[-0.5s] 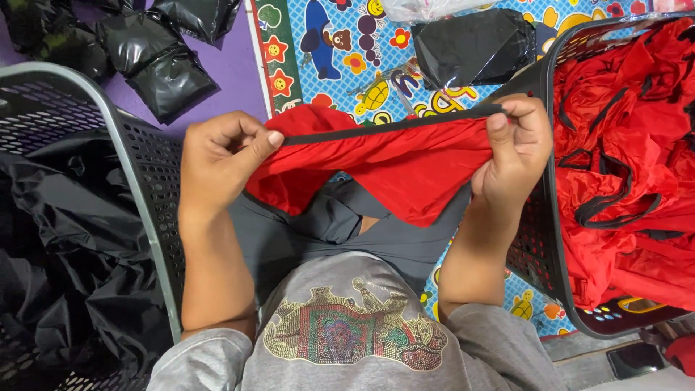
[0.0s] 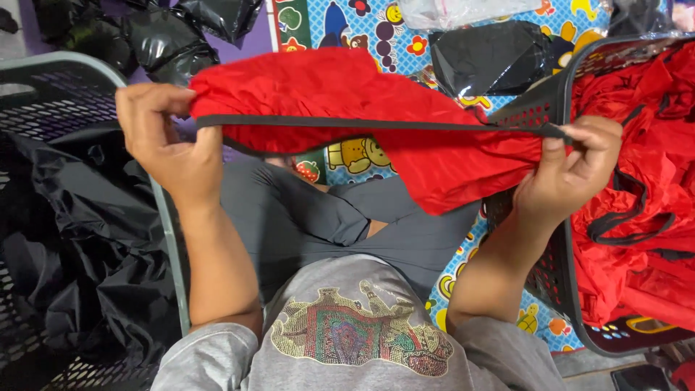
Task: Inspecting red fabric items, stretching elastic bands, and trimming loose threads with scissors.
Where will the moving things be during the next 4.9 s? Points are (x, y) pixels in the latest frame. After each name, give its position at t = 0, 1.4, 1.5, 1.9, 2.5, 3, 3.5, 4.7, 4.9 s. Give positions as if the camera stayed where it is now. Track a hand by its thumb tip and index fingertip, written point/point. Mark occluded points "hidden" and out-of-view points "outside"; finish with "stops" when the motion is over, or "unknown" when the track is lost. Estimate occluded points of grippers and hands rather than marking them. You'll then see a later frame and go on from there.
red fabric cover with black elastic band: (369, 117) (344, 131) (340, 135) (327, 129) (350, 124) (338, 124) (338, 124) (328, 126) (327, 126)
left hand: (206, 105)/(192, 97) (226, 111)/(217, 79) (243, 114)/(232, 87) (278, 121)/(280, 104) (340, 150)/(325, 158) (324, 141)/(336, 143) (322, 142)/(337, 155) stops
right hand: (553, 129)/(567, 133) (495, 134)/(509, 133) (469, 142)/(481, 127) (339, 170)/(354, 155) (395, 143)/(396, 149) (398, 157)/(392, 164) (383, 155)/(381, 164) (376, 152)/(376, 153) (374, 150)/(375, 153)

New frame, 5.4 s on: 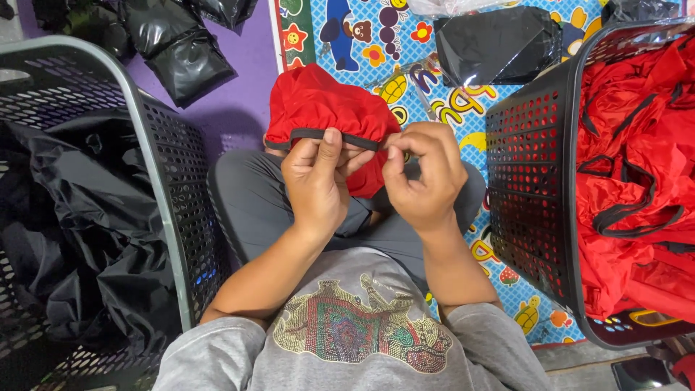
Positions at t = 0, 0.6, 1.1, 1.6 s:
left hand: (328, 131)/(343, 141) (335, 138)/(345, 140) (351, 145)/(355, 137) (347, 145)/(352, 137)
right hand: (397, 139)/(395, 142) (377, 138)/(381, 146) (373, 139)/(372, 138) (384, 135)/(382, 139)

